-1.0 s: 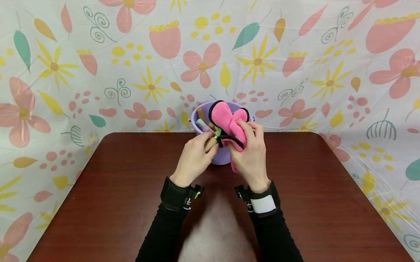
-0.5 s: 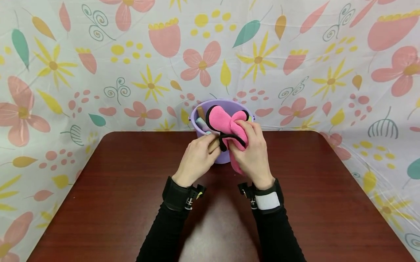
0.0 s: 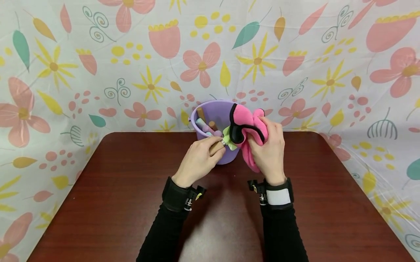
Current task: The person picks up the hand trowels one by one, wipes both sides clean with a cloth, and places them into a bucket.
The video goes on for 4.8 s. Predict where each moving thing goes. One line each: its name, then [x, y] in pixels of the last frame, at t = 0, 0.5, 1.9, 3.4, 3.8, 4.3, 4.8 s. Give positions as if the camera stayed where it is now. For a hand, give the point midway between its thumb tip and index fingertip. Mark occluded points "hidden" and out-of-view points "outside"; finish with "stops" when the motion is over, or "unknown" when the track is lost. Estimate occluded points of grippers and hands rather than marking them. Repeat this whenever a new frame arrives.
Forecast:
light green hand trowel: [229, 138] [231, 135] hidden [238, 136] [238, 140] [235, 142] [231, 138]
pink cloth with black trim: [249, 132] [254, 130] [236, 136] [237, 139] [244, 138] [265, 135] [269, 134]
right hand: [259, 126] [267, 123] [245, 130] [255, 125] [264, 123] [284, 122] [288, 121]

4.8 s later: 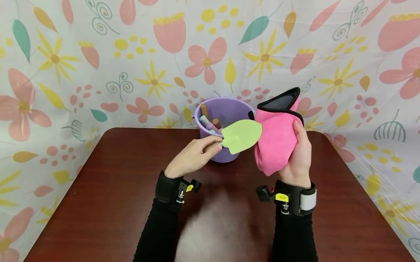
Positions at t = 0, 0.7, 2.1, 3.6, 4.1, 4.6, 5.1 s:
light green hand trowel: [237, 137] [248, 137] [242, 144] [254, 137] [246, 141] [232, 139] [233, 120]
pink cloth with black trim: [276, 134] [255, 140] [271, 135] [257, 137] [271, 136] [284, 135] [289, 142]
left hand: [230, 146] [238, 148] [232, 152] [242, 149] [235, 151] [223, 148] [226, 124]
right hand: [297, 121] [274, 126] [291, 123] [280, 125] [289, 124] [302, 120] [302, 127]

